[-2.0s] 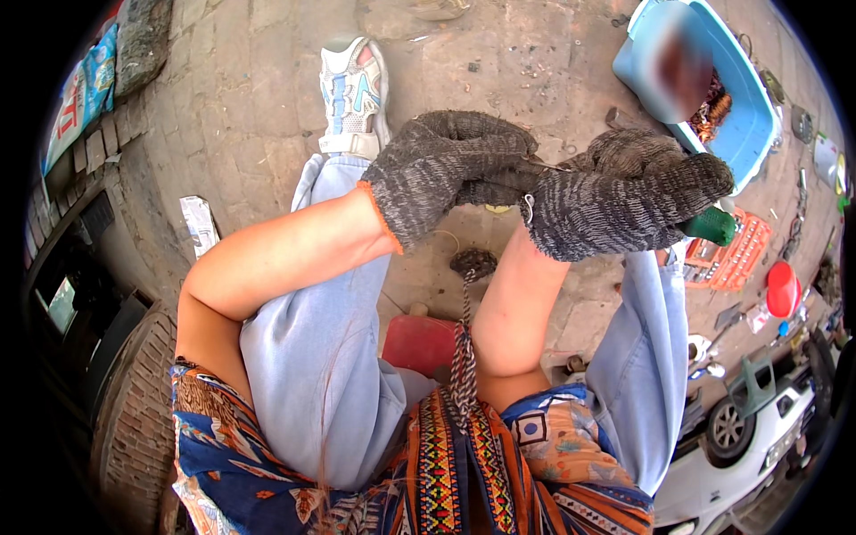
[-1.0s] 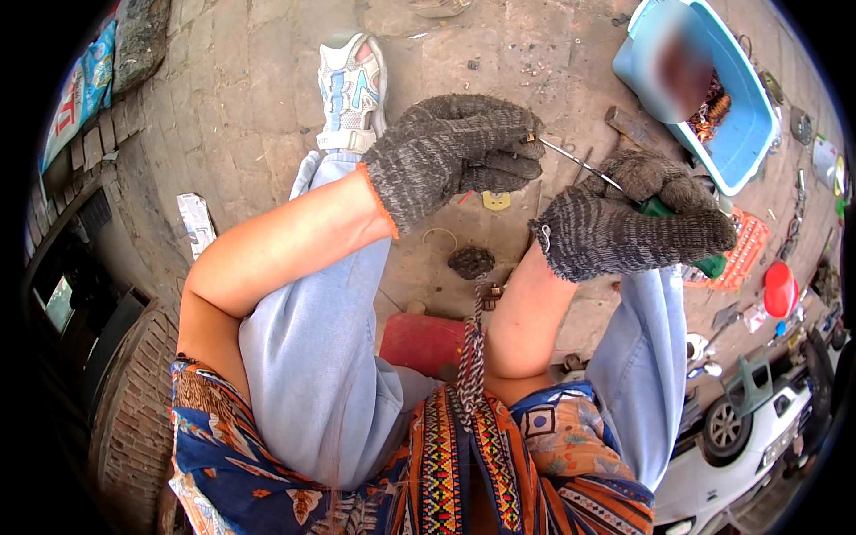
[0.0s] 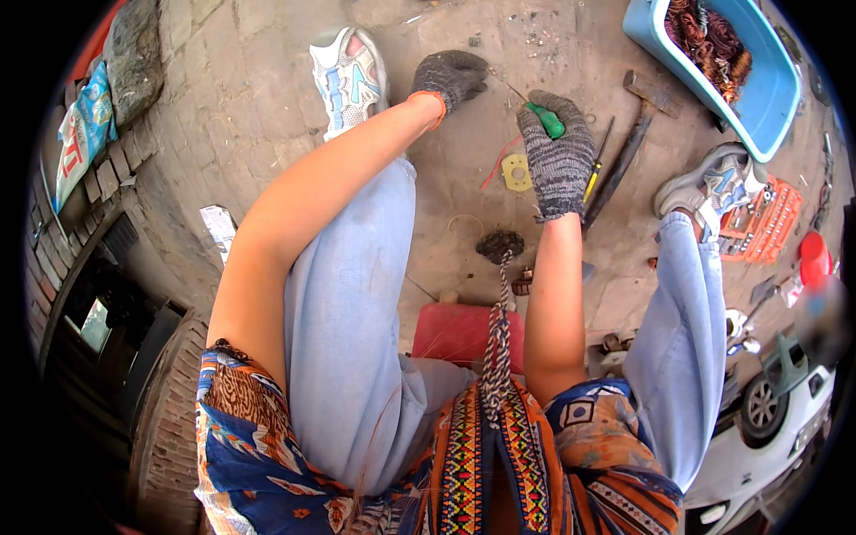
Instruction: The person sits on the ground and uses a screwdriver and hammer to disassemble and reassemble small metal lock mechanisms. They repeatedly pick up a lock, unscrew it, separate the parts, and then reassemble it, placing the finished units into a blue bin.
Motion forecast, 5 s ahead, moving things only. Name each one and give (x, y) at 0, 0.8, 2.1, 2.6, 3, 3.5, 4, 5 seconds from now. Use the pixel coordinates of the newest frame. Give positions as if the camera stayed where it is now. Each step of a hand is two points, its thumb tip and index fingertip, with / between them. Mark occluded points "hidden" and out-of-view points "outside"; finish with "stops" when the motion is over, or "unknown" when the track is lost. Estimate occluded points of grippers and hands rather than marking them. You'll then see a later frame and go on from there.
green-handled screwdriver: (538, 112) (530, 119) (528, 112) (524, 100) (527, 100) (540, 91) (528, 64) (488, 70)
left hand: (485, 73)/(485, 69) (470, 56)/(477, 49) (466, 67)/(473, 54) (474, 64)/(478, 54) (475, 66)/(479, 57) (475, 64)/(473, 56) stops
right hand: (524, 115)/(537, 102) (512, 116)/(521, 103) (509, 104)/(518, 93) (508, 96)/(518, 88) (509, 95)/(517, 87) (517, 82)/(522, 82) (530, 53)/(531, 59) (502, 73)/(498, 67)

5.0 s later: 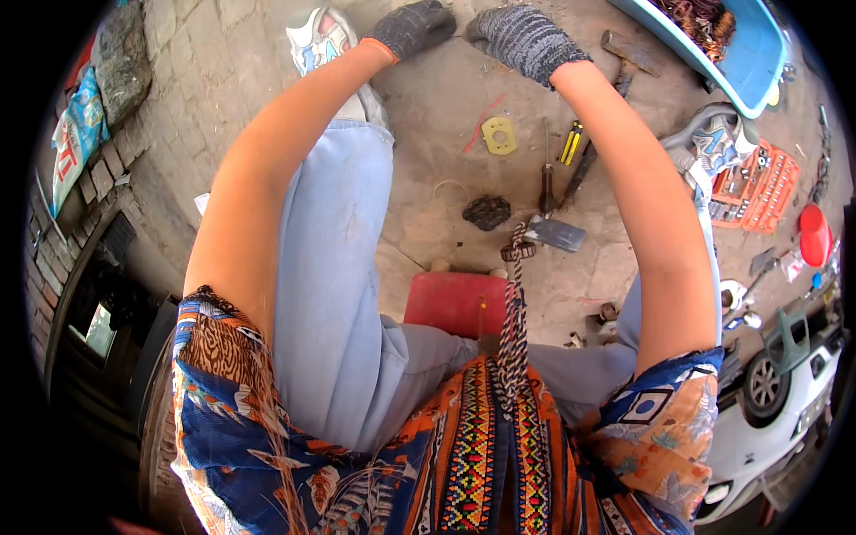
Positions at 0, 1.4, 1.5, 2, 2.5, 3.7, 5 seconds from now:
green-handled screwdriver: (465, 36) (446, 85) (445, 89) (435, 72) (426, 67) (398, 35) (404, 33)
rusty hammer: (619, 91) (619, 91) (619, 91) (610, 109) (617, 105) (592, 91) (594, 89)
left hand: (449, 34)/(448, 26) (448, 68)/(450, 90) (450, 66)/(451, 91) (450, 75)/(435, 93) (435, 78)/(420, 88) (419, 39)/(424, 30) (429, 39)/(430, 29)
right hand: (478, 39)/(475, 33) (440, 63)/(446, 57) (456, 77)/(456, 59) (581, 158)/(603, 165) (586, 146)/(591, 151) (592, 96)/(561, 89) (590, 95)/(561, 93)

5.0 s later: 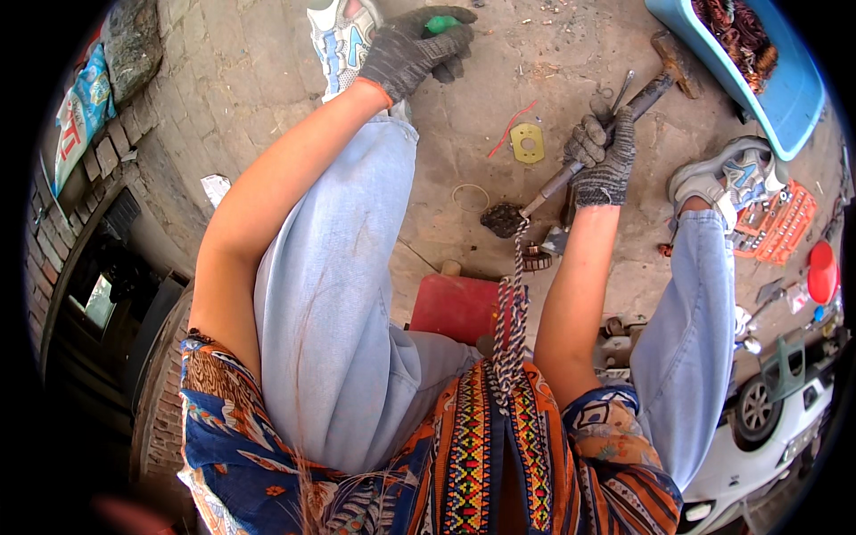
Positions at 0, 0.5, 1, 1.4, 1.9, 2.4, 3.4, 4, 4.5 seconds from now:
green-handled screwdriver: (441, 24) (457, 35) (447, 21) (450, 20) (475, 24) (500, 19) (438, 4) (472, 68) (528, 111)
rusty hammer: (637, 107) (611, 116) (615, 113) (614, 111) (612, 94) (448, 111) (543, 81) (626, 130) (627, 72)
left hand: (470, 33)/(469, 22) (483, 45)/(477, 27) (478, 29)/(471, 19) (477, 29)/(472, 19) (500, 39)/(489, 22) (507, 32)/(494, 8) (463, 9)/(462, 7) (486, 79)/(496, 52) (473, 60)/(486, 35)
right hand: (627, 110)/(598, 105) (573, 126)/(570, 140) (581, 117)/(575, 134) (578, 115)/(575, 133) (602, 122)/(582, 145) (537, 152)/(522, 178) (595, 130)/(554, 151) (618, 152)/(621, 163) (519, 101)/(522, 92)

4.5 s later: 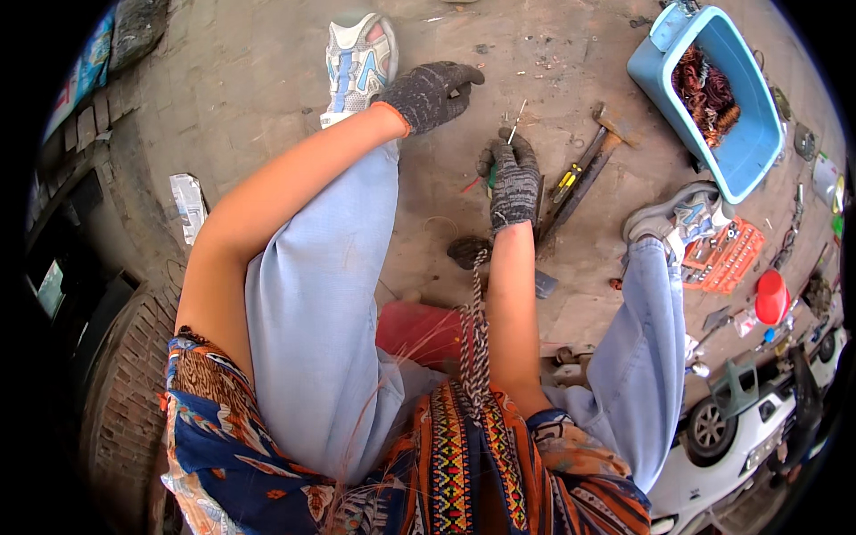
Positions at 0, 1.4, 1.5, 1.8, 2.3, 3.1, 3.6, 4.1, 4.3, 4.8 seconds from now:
green-handled screwdriver: (503, 152) (615, 159) (618, 159) (620, 167) (592, 136) (619, 135) (613, 162) (589, 119) (548, 117) (551, 122)
small copper-colored metal part: hidden (578, 131) (581, 131) (590, 126) (567, 82) (572, 113) (574, 131) (555, 71) (539, 51) (544, 55)
left hand: (462, 99)/(479, 77) (564, 126)/(573, 108) (566, 125)/(577, 108) (570, 134)/(580, 112) (552, 81)/(555, 68) (549, 117)/(559, 104) (552, 116)/(565, 117) (521, 63)/(542, 73) (511, 46)/(527, 50) (523, 56)/(532, 57)
right hand: (496, 142)/(499, 134) (593, 132)/(585, 126) (598, 133)/(589, 128) (598, 138)/(598, 130) (588, 158)/(581, 146) (597, 150)/(595, 138) (571, 147)/(591, 135) (575, 147)/(570, 132) (554, 146)/(541, 133) (549, 143)/(539, 132)

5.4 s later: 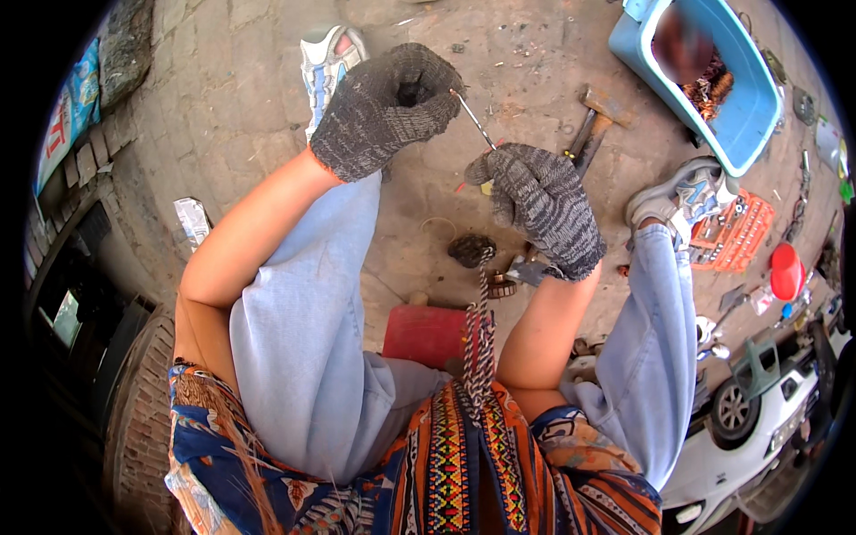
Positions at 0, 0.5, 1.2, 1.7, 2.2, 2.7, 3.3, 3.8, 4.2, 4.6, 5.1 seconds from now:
green-handled screwdriver: (494, 147) (452, 164) (535, 143) (484, 125) (486, 141) (434, 130) (433, 99) (438, 122) (431, 120) (432, 123) (429, 176)
small copper-colored metal part: (453, 91) (411, 117) (476, 110) hidden hidden hidden hidden hidden hidden hidden hidden
left hand: (452, 104)/(453, 92) (402, 123)/(413, 108) (456, 114)/(473, 102) (435, 84)/(434, 75) (428, 114)/(426, 98) (432, 149)/(431, 131) (437, 118)/(431, 111) (436, 138)/(428, 124) (426, 138)/(421, 122) (431, 141)/(422, 129) (447, 166)/(429, 186)
right hand: (497, 193)/(479, 170) (461, 200)/(448, 190) (484, 131)/(495, 111) (461, 112)/(467, 108) (479, 137)/(476, 133) (434, 131)/(438, 115) (470, 115)/(475, 109) (472, 141)/(481, 129) (468, 126)/(475, 119) (466, 146)/(471, 132) (446, 159)/(450, 136)

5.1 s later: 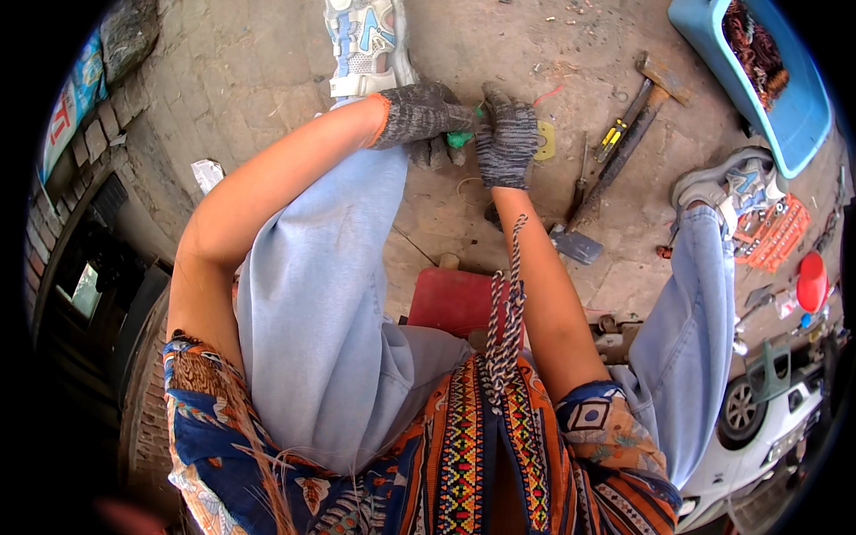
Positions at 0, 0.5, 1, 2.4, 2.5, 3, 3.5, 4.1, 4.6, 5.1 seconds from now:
green-handled screwdriver: (465, 130) (478, 135) (482, 140) (533, 106) (530, 116) (487, 63) (485, 66) (527, 69) (557, 68) (514, 11)
rusty hammer: (631, 140) (631, 140) (631, 140) (631, 140) (631, 140) (639, 127) (631, 140) (585, 172) (635, 163) (641, 171)
left hand: (485, 120)/(465, 140) (491, 127)/(482, 147) (499, 129)/(485, 151) (523, 122)/(534, 82) (519, 123)/(546, 94) (491, 80)/(501, 49) (489, 83)/(496, 53) (526, 82)/(529, 50) (555, 85)/(558, 60) (523, 29)/(518, 15)
right hand: (483, 112)/(488, 88) (484, 117)/(485, 88) (481, 119)/(487, 94) (531, 90)/(521, 79) (528, 91)/(516, 77) (624, 117)/(646, 124) (624, 121)/(620, 125) (565, 148)/(576, 154) (606, 141)/(618, 143) (627, 143)/(623, 160)

